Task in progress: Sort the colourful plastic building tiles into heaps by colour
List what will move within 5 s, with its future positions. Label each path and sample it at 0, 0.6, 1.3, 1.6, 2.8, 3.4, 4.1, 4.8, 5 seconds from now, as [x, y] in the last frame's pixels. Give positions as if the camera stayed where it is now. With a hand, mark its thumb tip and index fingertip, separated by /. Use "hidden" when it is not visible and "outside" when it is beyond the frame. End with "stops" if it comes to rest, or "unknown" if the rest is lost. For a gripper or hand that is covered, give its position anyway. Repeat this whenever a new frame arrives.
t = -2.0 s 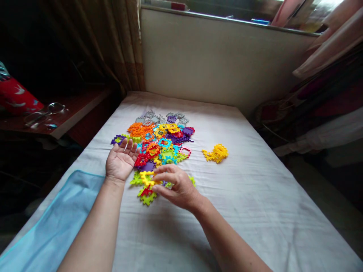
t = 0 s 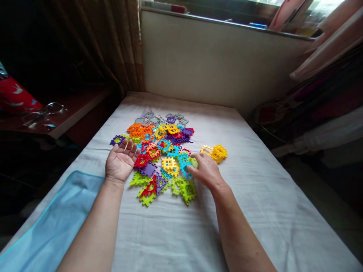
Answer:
yellow window tile: [170, 165] [168, 162] [217, 153] [210, 159] [210, 159] [210, 159] hidden hidden hidden
yellow window tile: hidden hidden [171, 170] [171, 170] [167, 172] [170, 166] [215, 155] stops
bunch of lime green tiles: [184, 189] [184, 189] [184, 189] [184, 189] [184, 189] [184, 189] [184, 189] [168, 189] [161, 182]
right hand: [189, 166]/[190, 157] [167, 166]/[167, 166] [222, 153]/[220, 153] [210, 150]/[208, 150] [166, 178]/[169, 169] [176, 166]/[172, 163] [222, 154]/[223, 152] [166, 204]/[169, 172] [159, 180]/[163, 159]

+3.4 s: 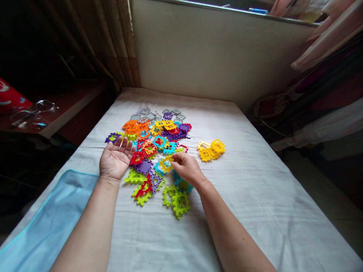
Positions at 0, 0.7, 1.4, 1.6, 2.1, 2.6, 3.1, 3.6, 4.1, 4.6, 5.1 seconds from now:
yellow window tile: [166, 163] [213, 150] [211, 151] [211, 151] [211, 151] [211, 151] hidden hidden hidden hidden hidden
solid yellow tile: hidden hidden hidden hidden hidden hidden [174, 137] [216, 144] stops
yellow cut-out tile: hidden hidden hidden hidden hidden hidden hidden [168, 123] [168, 123] [160, 125] [165, 142]
bunch of lime green tiles: [176, 200] [176, 200] [165, 186] [157, 179] stops
right hand: [172, 163]/[169, 159] [219, 150]/[221, 147] [163, 200]/[166, 169] [155, 178]/[158, 156] [165, 145]/[167, 143] [163, 145]/[166, 142] [181, 138]/[180, 139] [224, 144]/[222, 144] [203, 135]/[201, 135] [157, 129]/[159, 119] [167, 141]/[165, 140]

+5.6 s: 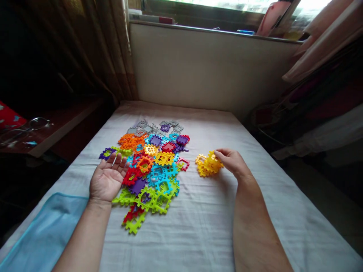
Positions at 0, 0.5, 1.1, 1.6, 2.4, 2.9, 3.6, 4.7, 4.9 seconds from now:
yellow cut-out tile: [164, 159] [164, 159] [162, 159] [201, 155] [216, 159] [217, 160] [217, 160] hidden hidden
yellow window tile: hidden hidden hidden [160, 158] [160, 158] [160, 158] [158, 159] [210, 157] [210, 158]
right hand: [215, 151]/[212, 154] [214, 151]/[213, 152] [170, 165]/[169, 155] [200, 155]/[200, 148] [222, 164]/[218, 156] [172, 160]/[171, 153] [161, 164]/[161, 162] [207, 153]/[206, 154] [207, 152]/[205, 154]

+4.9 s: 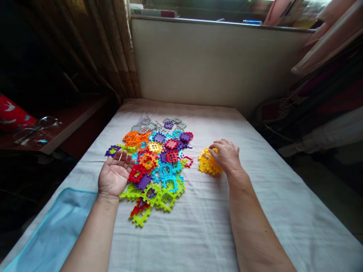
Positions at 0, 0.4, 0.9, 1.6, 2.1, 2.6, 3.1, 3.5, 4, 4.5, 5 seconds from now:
yellow window tile: [155, 147] [155, 147] [153, 148] [150, 148] [205, 140] [208, 152] [208, 152] [208, 152] [208, 152] hidden hidden
solid yellow tile: hidden hidden hidden hidden [157, 149] [157, 149] [157, 149] [156, 148] [155, 145] [207, 154] hidden
right hand: [210, 149]/[208, 151] [173, 153]/[171, 152] [154, 152]/[156, 152] [151, 153]/[153, 153] [210, 142]/[205, 138] [213, 149]/[207, 145] [165, 152]/[163, 153] [157, 151]/[160, 149] [160, 144]/[155, 143] [213, 152]/[209, 149] [195, 169]/[195, 158]

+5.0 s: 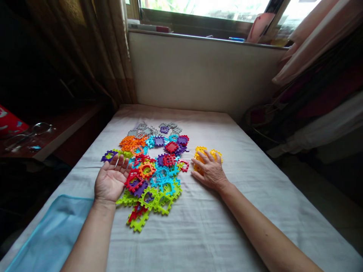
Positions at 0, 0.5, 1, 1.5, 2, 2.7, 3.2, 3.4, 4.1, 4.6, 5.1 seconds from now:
heap of yellow tiles: [207, 160] [214, 143] [222, 133] stops
bunch of grey tiles: [142, 131] [142, 131] [142, 131] [142, 131] [142, 131] [142, 131] [140, 130] [142, 140] [155, 148] stops
left hand: [109, 160]/[115, 156] [110, 162]/[116, 156] [109, 163]/[115, 157] [111, 163]/[116, 158] [109, 163]/[115, 158] [104, 162]/[111, 158] [99, 163]/[106, 159] [109, 163]/[108, 157] [120, 160]/[124, 159] [104, 165]/[111, 163] [104, 163]/[112, 161]
right hand: [192, 172]/[191, 161] [198, 149]/[200, 145] [207, 133]/[210, 131] [206, 134]/[205, 128] [166, 124]/[171, 120] [157, 143]/[155, 138] [135, 135]/[139, 130] [138, 145]/[141, 140] [193, 167]/[190, 166] [182, 184]/[184, 172] [182, 182]/[184, 170]

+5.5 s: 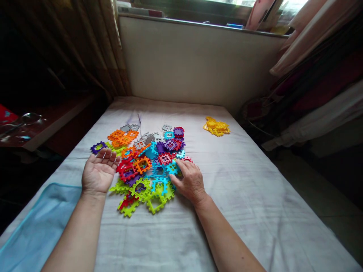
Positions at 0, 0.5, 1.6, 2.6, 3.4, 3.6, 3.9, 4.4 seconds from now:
light blue window tile: [172, 168] [178, 161] [185, 162] [202, 168] [199, 162] [200, 157] stops
solid purple tile: hidden hidden [177, 161] [190, 163] [182, 165] stops
right hand: [172, 174]/[174, 161] [180, 166]/[179, 161] [180, 165]/[182, 155] [196, 163]/[197, 163] [197, 158]/[195, 156] [202, 153]/[201, 151] [192, 157]/[189, 155] [160, 188]/[165, 178]

